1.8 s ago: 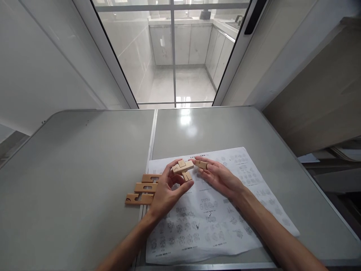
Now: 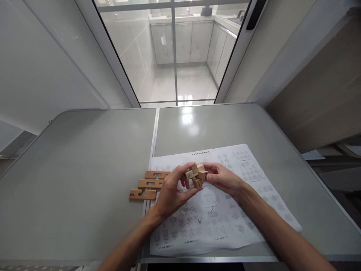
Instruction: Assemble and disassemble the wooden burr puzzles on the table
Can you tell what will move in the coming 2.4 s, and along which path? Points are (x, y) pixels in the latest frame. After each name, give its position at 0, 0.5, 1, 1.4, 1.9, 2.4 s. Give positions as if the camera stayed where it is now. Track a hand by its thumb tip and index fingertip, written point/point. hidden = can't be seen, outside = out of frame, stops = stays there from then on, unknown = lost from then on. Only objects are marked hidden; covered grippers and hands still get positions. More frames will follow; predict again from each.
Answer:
light wooden interlocking burr puzzle: (195, 175) (198, 177) (196, 177) (195, 181) (213, 147) (237, 144)
left hand: (200, 188)/(196, 164) (202, 191)/(200, 167) (203, 195)/(196, 165) (203, 194)/(198, 167) (193, 176)/(187, 159) (194, 178)/(194, 168)
right hand: (202, 179)/(192, 173) (202, 184)/(188, 171) (201, 171)/(205, 179) (200, 172)/(211, 186) (216, 150)/(214, 162) (233, 141)/(232, 145)

